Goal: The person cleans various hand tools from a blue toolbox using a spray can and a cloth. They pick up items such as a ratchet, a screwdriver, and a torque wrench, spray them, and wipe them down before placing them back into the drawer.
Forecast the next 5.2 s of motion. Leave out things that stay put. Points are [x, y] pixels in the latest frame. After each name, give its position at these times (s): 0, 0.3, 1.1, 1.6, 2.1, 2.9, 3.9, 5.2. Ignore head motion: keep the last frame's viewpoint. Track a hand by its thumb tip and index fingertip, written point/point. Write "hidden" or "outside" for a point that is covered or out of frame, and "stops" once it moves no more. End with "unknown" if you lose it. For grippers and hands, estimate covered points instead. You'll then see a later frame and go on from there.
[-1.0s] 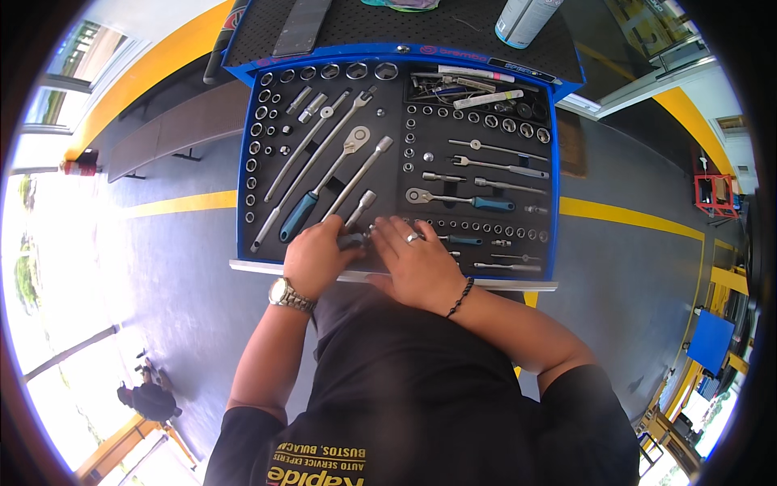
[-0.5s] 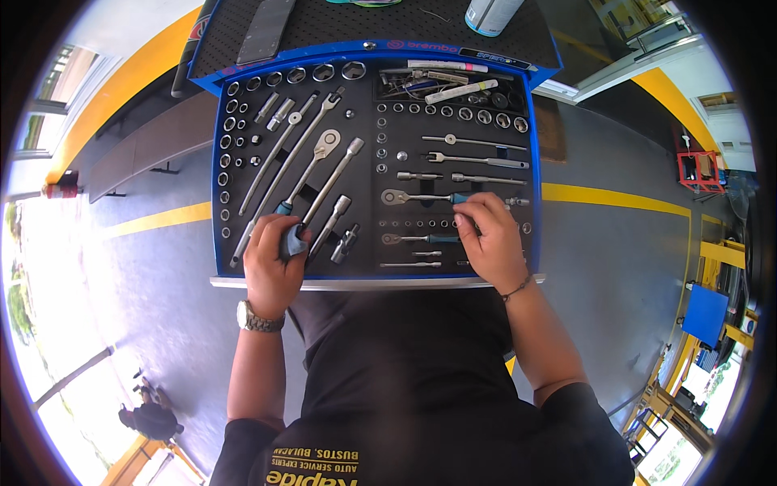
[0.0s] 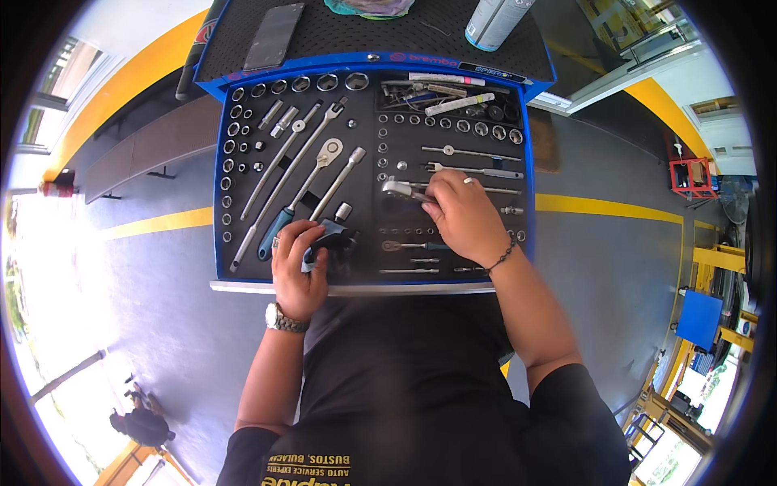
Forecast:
medium chrome ratchet with teal handle: [427, 194] [492, 239] [529, 279] [450, 311] [424, 325] [415, 343] [401, 328] [405, 347]
black and gray-blue wiping cloth: [328, 244] [331, 243] [333, 244] [399, 318] [373, 339] [374, 360] [356, 360] [365, 345]
left hand: [320, 246]/[319, 227] [320, 243]/[319, 229] [321, 241]/[321, 226] [422, 311]/[409, 272] [403, 357]/[408, 311] [359, 319]/[409, 333] [348, 304]/[384, 324] [373, 345]/[382, 320]
right hand: [430, 205]/[429, 196] [512, 235]/[472, 198] [550, 293]/[538, 225] [465, 332]/[462, 288] [445, 336]/[448, 324] [451, 346]/[447, 342] [428, 330]/[423, 323] [425, 349]/[415, 333]

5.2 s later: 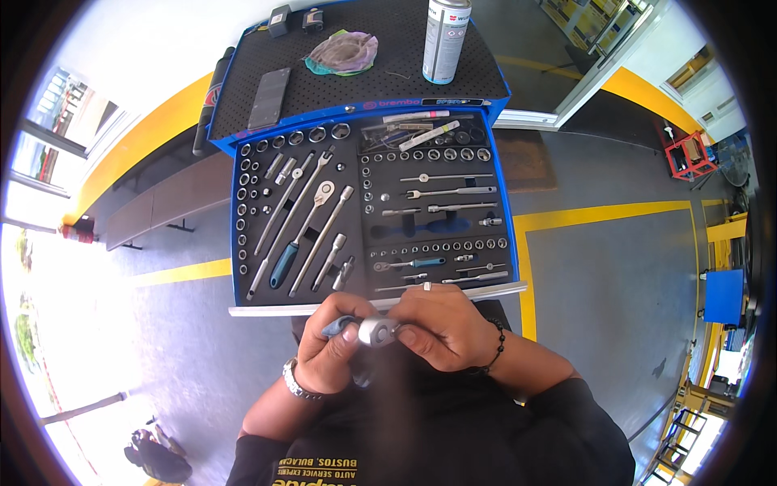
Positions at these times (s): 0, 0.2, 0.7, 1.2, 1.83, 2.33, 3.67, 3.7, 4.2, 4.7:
medium chrome ratchet with teal handle: [382, 334] [376, 315] [393, 321] [401, 338] [370, 301] [353, 311] [330, 273] [328, 273] [321, 274] [372, 229]
black and gray-blue wiping cloth: [347, 333] [343, 330] [355, 325] [364, 341] [324, 298] [307, 304] [300, 281] [298, 281] [309, 282] [309, 282]
left hand: [353, 331]/[363, 314] [364, 320]/[355, 303] [369, 326]/[378, 312] [386, 346]/[379, 321] [280, 258]/[316, 246] [234, 245]/[265, 251] [251, 246]/[289, 221] [244, 246]/[277, 218] [243, 236]/[267, 226] [280, 219]/[285, 218]
right hand: [396, 332]/[392, 323] [393, 324]/[390, 334] [411, 322]/[407, 320] [421, 338]/[402, 357] [389, 316]/[383, 299] [379, 347]/[370, 305] [338, 299]/[346, 249] [337, 300]/[343, 251] [354, 308]/[346, 269] [387, 271]/[393, 261]

